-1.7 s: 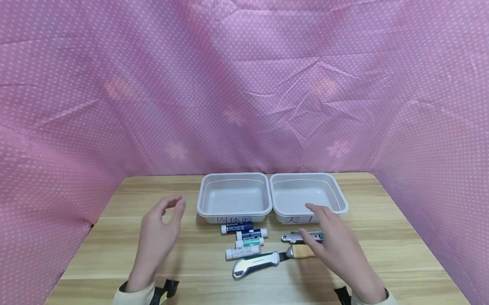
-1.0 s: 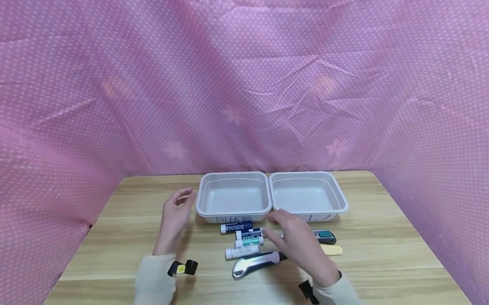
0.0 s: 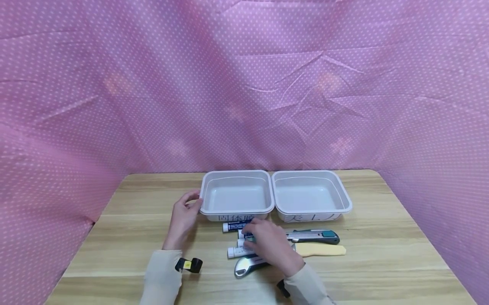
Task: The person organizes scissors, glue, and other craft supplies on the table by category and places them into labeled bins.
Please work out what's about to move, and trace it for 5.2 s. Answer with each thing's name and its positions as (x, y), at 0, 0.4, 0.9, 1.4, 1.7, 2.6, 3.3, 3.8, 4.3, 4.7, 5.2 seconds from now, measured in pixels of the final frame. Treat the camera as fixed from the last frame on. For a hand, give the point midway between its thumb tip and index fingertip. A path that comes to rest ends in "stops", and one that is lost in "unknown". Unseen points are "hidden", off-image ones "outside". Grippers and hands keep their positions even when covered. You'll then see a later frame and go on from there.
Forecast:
white glue stick: (243, 251) (243, 251) (243, 251) (243, 251) (243, 255) (243, 256) (243, 233) (248, 210) (247, 199) stops
right hand: (239, 238) (238, 239) (239, 243) (241, 248) (239, 253) (237, 257) (238, 232) (245, 210) (244, 199) stops

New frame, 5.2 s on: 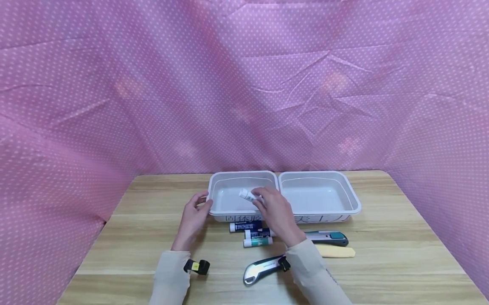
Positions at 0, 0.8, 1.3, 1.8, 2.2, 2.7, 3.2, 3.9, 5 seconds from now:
right hand: (249, 197) (248, 200) (249, 197) (250, 197) (249, 197) (248, 204) (249, 211) (258, 219) (259, 234)

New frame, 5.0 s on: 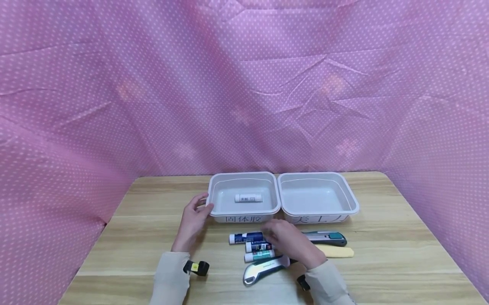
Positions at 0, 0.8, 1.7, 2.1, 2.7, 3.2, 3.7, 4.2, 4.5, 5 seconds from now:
dark blue glue stick with white ends: (261, 247) (261, 247) (263, 248) (261, 245) (260, 236) (260, 226) (261, 215) (264, 204) (268, 201) (272, 199)
right hand: (259, 234) (259, 238) (262, 244) (260, 242) (260, 235) (261, 225) (263, 217) (268, 208) (271, 204) (275, 204)

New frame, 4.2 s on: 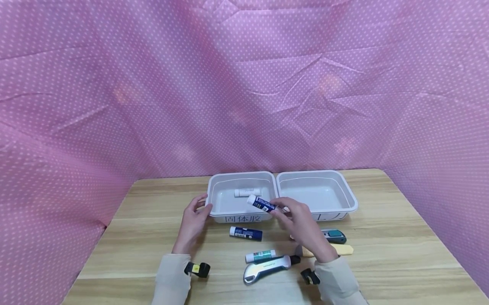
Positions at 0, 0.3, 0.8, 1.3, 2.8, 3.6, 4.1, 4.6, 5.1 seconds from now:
right hand: (266, 208) (270, 204) (274, 204) (272, 206) (270, 207) (266, 210) (260, 217) (254, 229) (259, 248)

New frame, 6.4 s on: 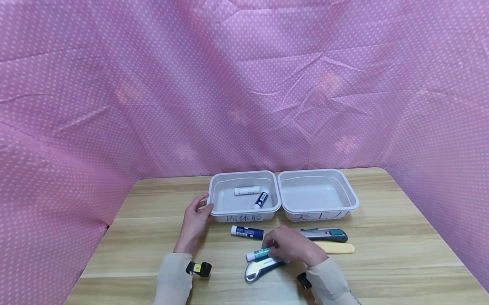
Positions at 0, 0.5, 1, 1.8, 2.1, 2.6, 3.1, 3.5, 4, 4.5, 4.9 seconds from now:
green and white glue stick: (261, 253) (261, 253) (259, 249) (256, 237) (256, 232) (257, 221) (263, 211) (269, 206) stops
right hand: (261, 253) (261, 254) (258, 248) (256, 236) (255, 232) (258, 223) (265, 213) (271, 209) stops

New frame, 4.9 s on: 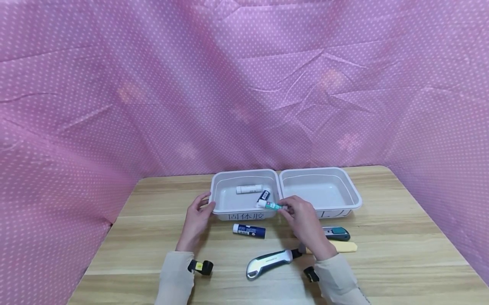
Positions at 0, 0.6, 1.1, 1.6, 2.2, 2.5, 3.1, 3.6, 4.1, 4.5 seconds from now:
green and white glue stick: (272, 206) (271, 207) (274, 223) stops
navy glue stick with a white base: (249, 230) (249, 230) (249, 230) (249, 230) (244, 247) (246, 236) (252, 205) (253, 198) (261, 204) hidden
right hand: (274, 208) (274, 207) (271, 216) (253, 236) (247, 247) (246, 237) (254, 207) (255, 197) (256, 198) (254, 202)

